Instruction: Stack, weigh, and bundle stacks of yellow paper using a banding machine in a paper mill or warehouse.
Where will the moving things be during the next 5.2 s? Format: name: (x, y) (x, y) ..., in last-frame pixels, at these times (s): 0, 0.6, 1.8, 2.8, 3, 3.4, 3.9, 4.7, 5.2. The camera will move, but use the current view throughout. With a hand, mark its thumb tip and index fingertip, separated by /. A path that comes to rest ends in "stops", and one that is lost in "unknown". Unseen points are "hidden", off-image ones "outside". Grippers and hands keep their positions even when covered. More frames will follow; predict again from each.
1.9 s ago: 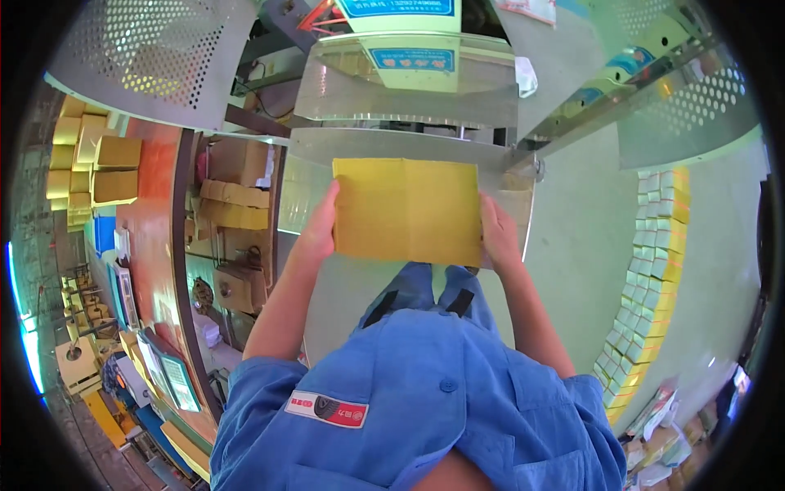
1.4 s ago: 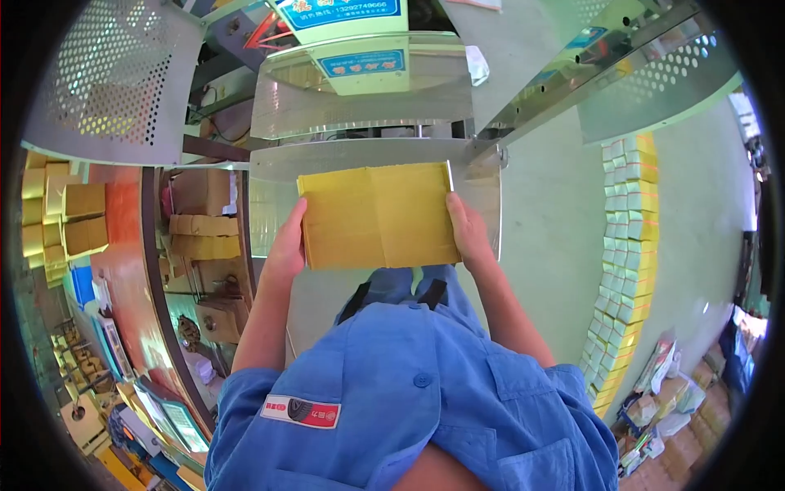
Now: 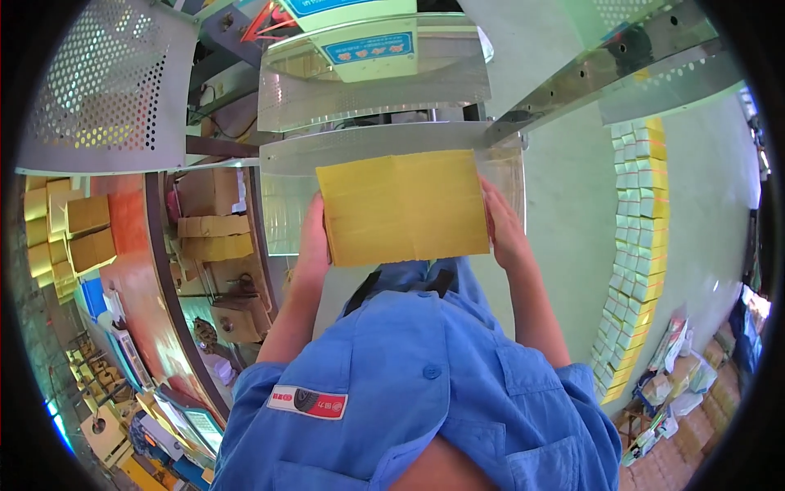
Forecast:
yellow paper stack: (402, 207) (406, 124) (436, 116) (380, 161) (339, 182) (348, 189) (311, 175) (316, 185) (308, 187)
left hand: (318, 195)/(344, 190) (338, 113)/(360, 108) (394, 103)/(393, 102) (316, 179)/(334, 174) (281, 216)/(299, 221) (265, 235)/(282, 228) (240, 233)/(256, 208) (288, 243)/(280, 224) (244, 190)/(233, 165)
right hand: (486, 197)/(470, 185) (485, 114)/(468, 109) (495, 109)/(475, 101) (428, 139)/(409, 130) (379, 162)/(365, 146) (417, 148)/(418, 147) (377, 134)/(360, 129) (377, 152)/(366, 142) (365, 141)/(370, 137)

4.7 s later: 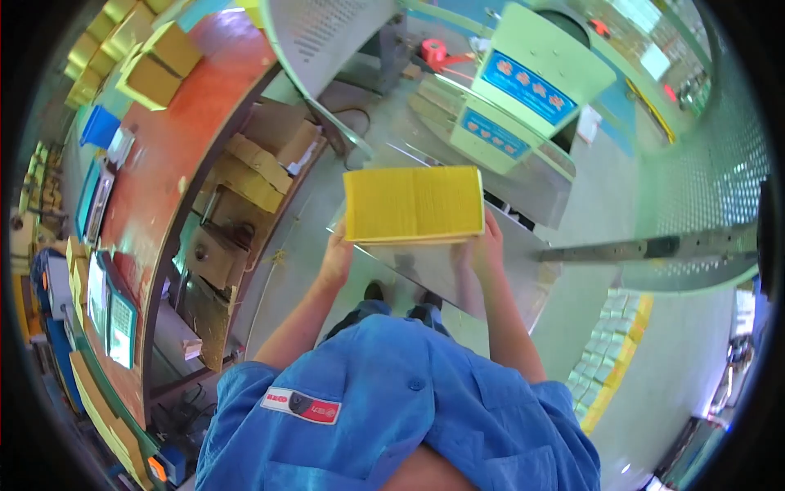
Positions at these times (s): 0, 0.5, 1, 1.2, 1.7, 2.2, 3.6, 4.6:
yellow paper stack: (413, 205) (421, 202) (415, 208) (415, 207) (407, 208) (409, 203) outside (583, 430)
left hand: (360, 229)/(361, 210) (387, 165)/(393, 140) (475, 177)/(475, 170) (474, 175)/(476, 167) (301, 159)/(311, 150) (368, 194)/(378, 181) outside (592, 421)/(589, 418)
right hand: (480, 216)/(474, 204) (491, 205)/(494, 205) (484, 202)/(488, 203) (480, 200)/(485, 200) (500, 205)/(494, 192) (480, 196)/(478, 183) outside (602, 441)/(596, 432)

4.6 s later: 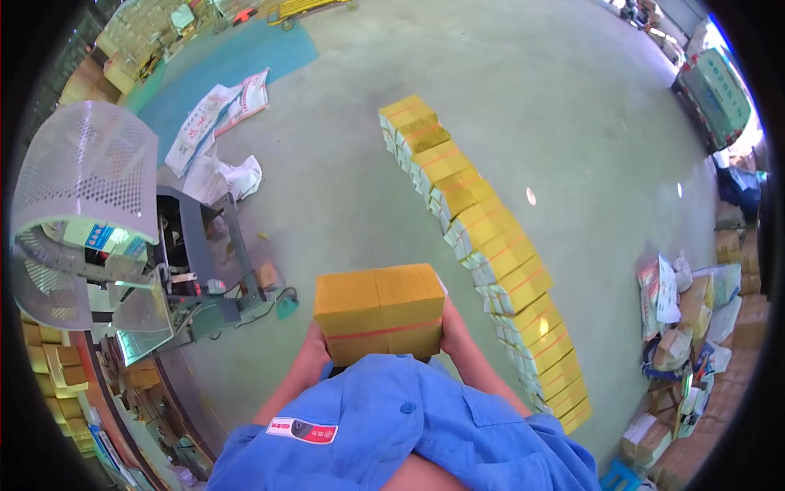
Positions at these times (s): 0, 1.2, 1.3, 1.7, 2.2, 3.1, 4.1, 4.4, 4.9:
yellow paper stack: (379, 313) (407, 127) (407, 127) (411, 134) (412, 122) hidden hidden hidden hidden
left hand: (332, 306)/(345, 302) (379, 115)/(387, 119) (380, 115)/(387, 119) (380, 121)/(388, 126) (316, 279)/(306, 297) (376, 431)/(388, 424) (133, 471)/(134, 472) (126, 472)/(125, 477) (128, 468)/(127, 475)
right hand: (440, 288)/(425, 286) (426, 102)/(424, 116) (427, 103)/(424, 117) (429, 107)/(427, 119) (482, 188)/(484, 187) (244, 361)/(253, 361) (164, 427)/(169, 428) (132, 448)/(136, 451) (120, 458)/(121, 459)

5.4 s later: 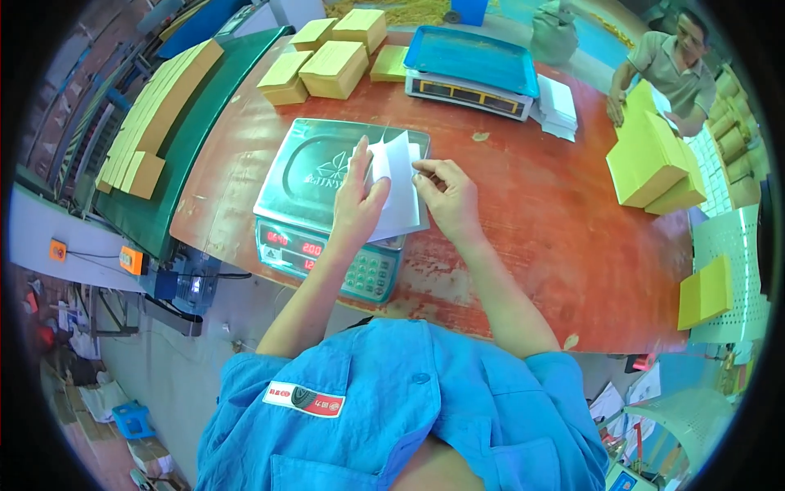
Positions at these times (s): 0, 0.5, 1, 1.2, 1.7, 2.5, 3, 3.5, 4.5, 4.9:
yellow paper stack: (704, 292) (704, 292) (704, 292) (704, 292) (704, 292) (704, 292) (704, 292) (706, 296) (631, 316) (615, 318)
white paper sheet: (390, 187) (367, 166) (369, 178) (427, 188) (607, 284) (726, 274) (725, 280) (726, 286) (682, 326) (665, 319)
white paper sheet: hidden (381, 172) (449, 165) (534, 219) (605, 311) (640, 308) (643, 307) (679, 329) (611, 379) (587, 376)
left hand: (388, 183)/(366, 143) (382, 172)/(370, 162) (345, 165)/(343, 176) (386, 169)/(381, 180) (591, 267)/(596, 266) (720, 258)/(718, 259) (719, 263)/(715, 264) (733, 268)/(734, 259) (684, 317)/(690, 315) (666, 315)/(681, 289)
right hand: (418, 179)/(418, 166) (390, 177)/(389, 155) (482, 182)/(491, 160) (561, 233)/(564, 230) (618, 316)/(628, 306) (647, 315)/(647, 314) (648, 317)/(648, 317) (682, 337)/(685, 337) (619, 370)/(617, 371) (600, 364)/(600, 364)

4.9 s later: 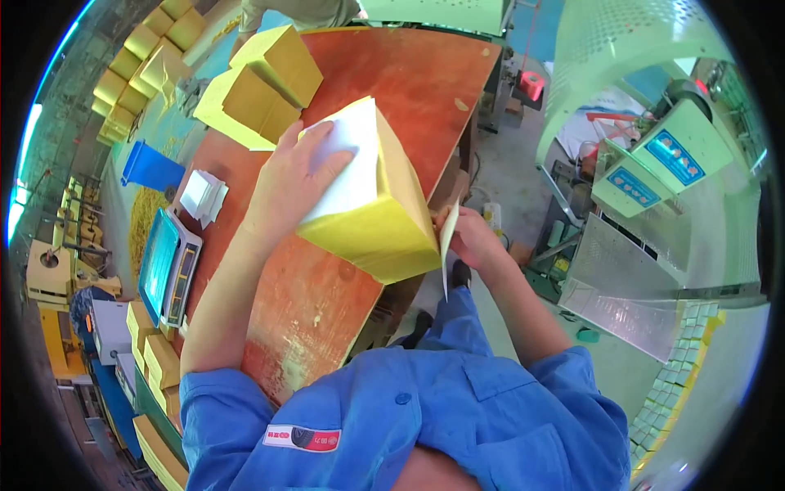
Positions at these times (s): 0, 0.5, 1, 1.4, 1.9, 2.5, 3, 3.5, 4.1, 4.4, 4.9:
yellow paper stack: (374, 203) (510, 269) (634, 301) (619, 297) (626, 300) (635, 303) (638, 305) (635, 304) (642, 281) (646, 280) (666, 284)
white paper sheet: (341, 163) (435, 283) (604, 292) (603, 264) (618, 260) hidden hidden (609, 289) (611, 278) (612, 273) (632, 271)
white paper sheet: (449, 243) (589, 313) (685, 337) (655, 315) (657, 322) (670, 323) (675, 312) (673, 310) (684, 301) hidden hidden
left hand: (343, 155)/(324, 118) (459, 254)/(464, 217) (611, 295)/(608, 273) (606, 279)/(599, 265) (621, 273)/(614, 265) (625, 270)/(617, 266) (624, 270)/(615, 266) (621, 263)/(615, 266) (628, 274)/(624, 271) (622, 289)/(620, 278) (639, 285)/(642, 266)
right hand: (440, 222)/(439, 223) (583, 296)/(581, 293) (684, 320)/(683, 329) (653, 316)/(650, 307) (659, 322)/(657, 312) (675, 326)/(668, 319) (674, 330)/(672, 326) (671, 329)/(669, 324) (676, 314)/(679, 299) (682, 311)/(685, 303) (701, 292)/(712, 271)

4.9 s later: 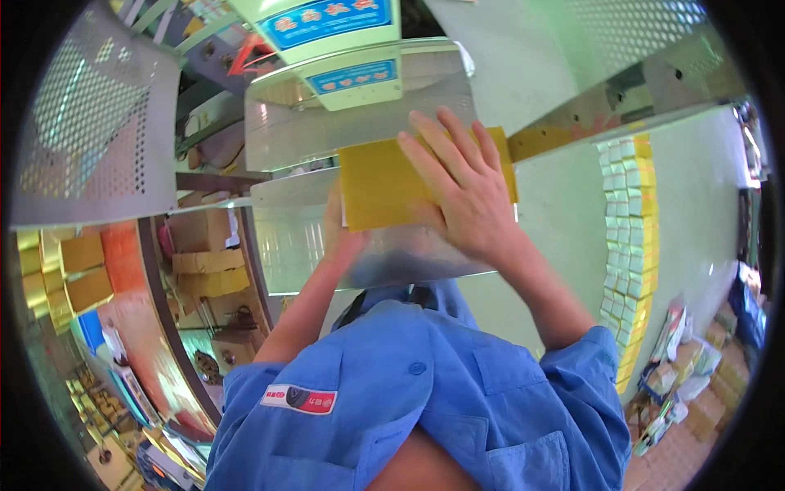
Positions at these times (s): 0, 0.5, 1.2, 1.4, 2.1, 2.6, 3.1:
yellow paper stack: (417, 179) (429, 177) (415, 166) (395, 203) (395, 203) (394, 202) (402, 205)
white paper sheet: (342, 203) (349, 212) (326, 195) (303, 218) (310, 215) hidden hidden
left hand: (372, 207)/(364, 181) (378, 205)/(363, 180) (350, 199)/(349, 192) (315, 213)/(325, 209) (315, 215)/(330, 207) (304, 210)/(323, 201) (330, 212)/(348, 195)
right hand: (426, 191)/(419, 143) (382, 203)/(371, 161) (484, 205)/(488, 179) (471, 201)/(471, 178) (473, 190)/(463, 185) (469, 184)/(458, 171) (474, 181)/(460, 165)

